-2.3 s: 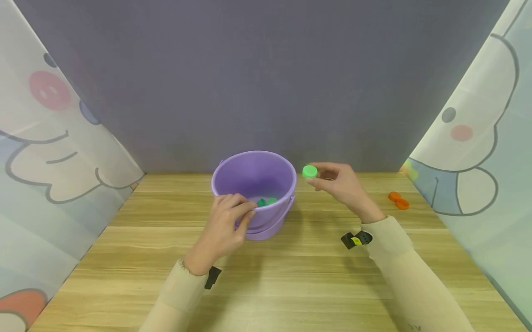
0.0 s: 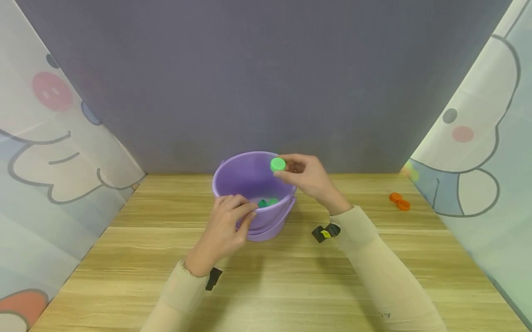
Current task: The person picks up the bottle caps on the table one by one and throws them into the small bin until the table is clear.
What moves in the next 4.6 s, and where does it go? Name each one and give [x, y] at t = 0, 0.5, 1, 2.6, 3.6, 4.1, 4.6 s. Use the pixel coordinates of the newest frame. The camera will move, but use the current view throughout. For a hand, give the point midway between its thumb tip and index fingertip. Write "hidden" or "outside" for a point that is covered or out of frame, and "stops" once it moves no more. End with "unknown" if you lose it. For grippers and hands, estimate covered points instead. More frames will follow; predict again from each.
light green bottle cap: [278, 165] [269, 187] hidden hidden hidden hidden hidden
right hand: [275, 167] [273, 166] [276, 167] [310, 179] [330, 186] [345, 189] [363, 187]

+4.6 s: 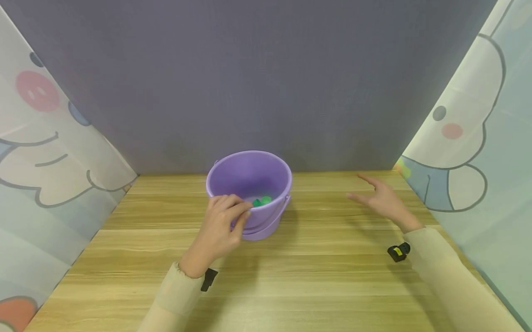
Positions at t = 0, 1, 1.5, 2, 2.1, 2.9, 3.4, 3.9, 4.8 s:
right hand: [356, 184] [384, 190] [393, 191] [401, 191] [401, 192] [405, 195] [402, 198] [400, 200] [399, 201]

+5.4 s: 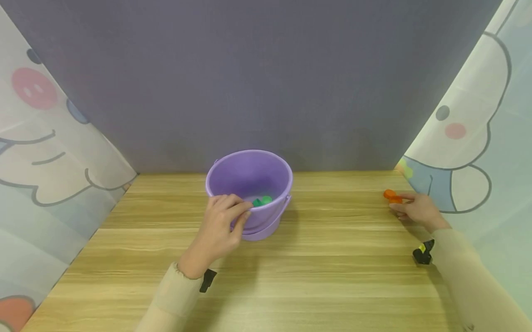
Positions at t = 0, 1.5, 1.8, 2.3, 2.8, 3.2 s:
orange bottle cap: [396, 199] [372, 190] [366, 190] [357, 189] [347, 188] hidden
right hand: [398, 202] [372, 193] [366, 192] [357, 191] [347, 192] unknown

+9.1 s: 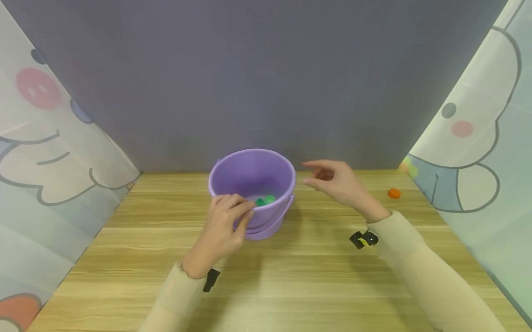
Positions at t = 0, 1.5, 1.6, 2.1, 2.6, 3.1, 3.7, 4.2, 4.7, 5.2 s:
right hand: [305, 174] [344, 185] [347, 185] [356, 185] [363, 182] [370, 183] [383, 184] [391, 182] [397, 181] [402, 185]

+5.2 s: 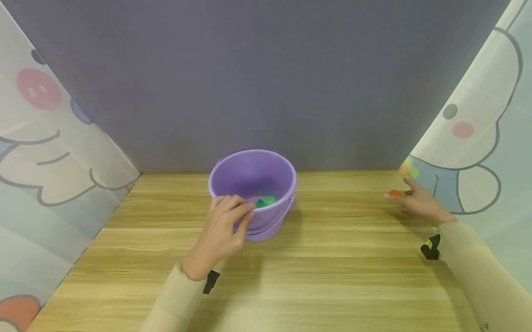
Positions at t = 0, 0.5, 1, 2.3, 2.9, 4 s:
orange bottle cap: [396, 194] [396, 194] [396, 194] [394, 195] [396, 193] [380, 188]
right hand: [402, 186] [402, 190] [401, 192] [400, 196] [401, 194] [383, 190]

